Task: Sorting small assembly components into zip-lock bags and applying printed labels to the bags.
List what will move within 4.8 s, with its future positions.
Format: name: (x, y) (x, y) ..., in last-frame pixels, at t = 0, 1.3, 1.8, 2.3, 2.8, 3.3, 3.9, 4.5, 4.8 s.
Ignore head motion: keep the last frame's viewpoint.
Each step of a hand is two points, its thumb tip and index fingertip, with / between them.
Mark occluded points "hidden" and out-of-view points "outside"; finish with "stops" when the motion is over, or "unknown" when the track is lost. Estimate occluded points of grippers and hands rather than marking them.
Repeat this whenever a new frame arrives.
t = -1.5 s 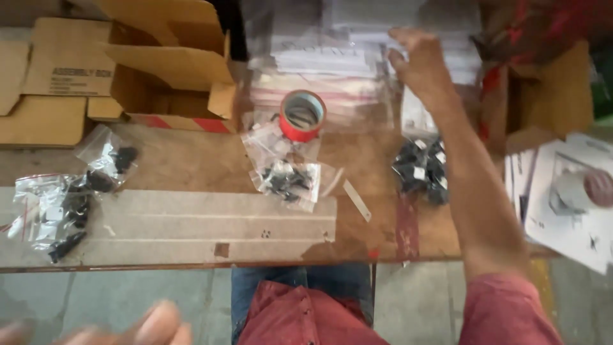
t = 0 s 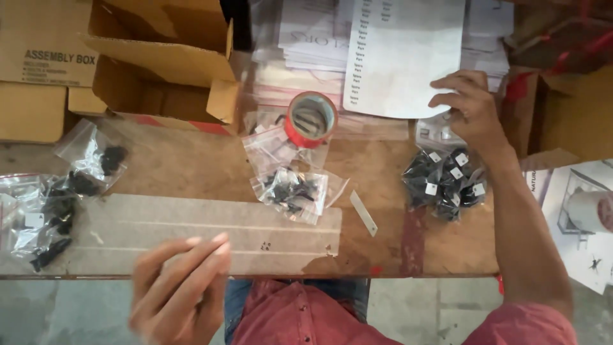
white sheet of Spare Part labels: (404, 50) (411, 70) (403, 73) (399, 76) (410, 98) stops
small white Spare Part label: hidden (394, 24) (392, 21) (396, 25) (442, 98) (325, 242) (357, 260) (368, 263) (340, 254)
left hand: (225, 247)/(224, 245) (383, 52)/(384, 40) (380, 55)/(384, 46) (377, 57)/(381, 45) (389, 107)/(387, 89) (303, 258)/(294, 226) (304, 258)/(305, 240) (297, 229)/(294, 222) (285, 240)/(289, 234)
right hand: (453, 111)/(432, 102) (405, 50)/(403, 31) (393, 44)/(391, 34) (401, 29)/(401, 22) (451, 102)/(449, 100) (343, 259)/(347, 235) (367, 267)/(363, 262) (378, 271)/(373, 266) (352, 265)/(347, 260)

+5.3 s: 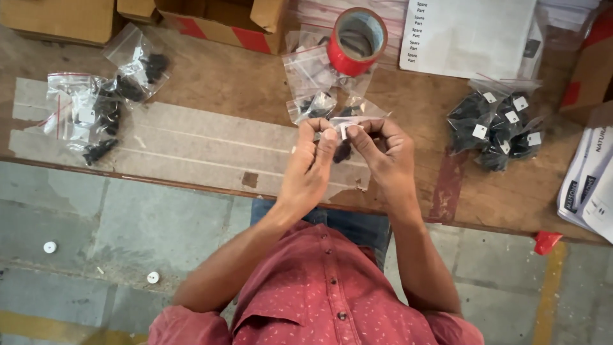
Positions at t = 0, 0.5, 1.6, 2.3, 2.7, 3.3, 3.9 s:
small white Spare Part label: (348, 130) (336, 143) (270, 156) (268, 141) (270, 121) stops
small zip-lock bag of black screws: (343, 137) (343, 139) (282, 153) (272, 140) (268, 122) stops
clear zip-lock bag with black parts: (367, 108) (367, 108) (367, 108) (367, 108) (367, 108) (366, 96) (391, 90)
left hand: (331, 133)/(332, 131) (319, 146)/(323, 143) (243, 159)/(215, 147) (261, 178)/(265, 165) (328, 146)/(313, 104) (336, 138)/(339, 110) (437, 22)/outside
right hand: (354, 131)/(355, 129) (340, 138)/(356, 116) (263, 160)/(263, 153) (321, 146)/(316, 130) (363, 141)/(366, 117) (375, 98)/(392, 76) (464, 5)/outside

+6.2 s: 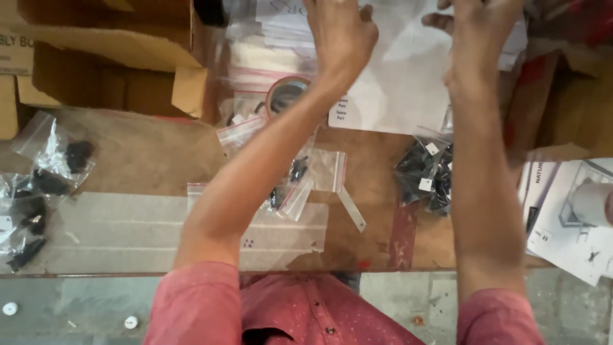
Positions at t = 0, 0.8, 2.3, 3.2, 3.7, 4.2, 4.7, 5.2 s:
white sheet of Spare Part labels: (397, 59) (385, 64) stops
small white Spare Part label: hidden (320, 172) (328, 212) (334, 210) (320, 215) (321, 221) (275, 206) (278, 215)
small zip-lock bag of black screws: hidden hidden hidden hidden (264, 198) (265, 207) (271, 208) (277, 215)
left hand: (372, 21)/outside (289, 205)/(313, 189) (266, 195)/(253, 170) (227, 185)/(220, 189) (247, 204)/(248, 203) (235, 211)/(238, 206) (240, 217)/(246, 210) (239, 227)/(246, 220)
right hand: outside (337, 182)/(333, 169) (336, 220)/(330, 216) (344, 218)/(337, 215) (330, 226)/(323, 224) (332, 230)/(324, 223) (273, 215)/(278, 212) (261, 229)/(279, 193)

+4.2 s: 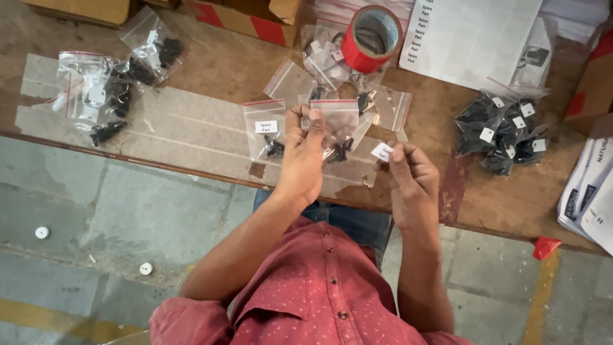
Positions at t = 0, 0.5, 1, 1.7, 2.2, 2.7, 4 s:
small white Spare Part label: (383, 151) (342, 134) (347, 139) (257, 149) (271, 131) (240, 130) (240, 130)
small zip-lock bag of black screws: (334, 128) (341, 131) (348, 136) (256, 148) (271, 134) (239, 132) (239, 132)
small zip-lock bag of black screws: (349, 130) (349, 130) (349, 130) (349, 130) (349, 130) (349, 130) (326, 163)
left hand: (318, 112)/(317, 114) (319, 120)/(322, 121) (319, 126)/(321, 127) (223, 136)/(223, 134) (302, 164)/(302, 134) (291, 166)/(297, 145) (334, 163)/(341, 153)
right hand: (399, 151)/(390, 149) (346, 130)/(348, 132) (334, 137)/(354, 113) (371, 149)/(368, 137) (372, 156)/(372, 141) (354, 157)/(361, 139) (439, 84)/(442, 71)

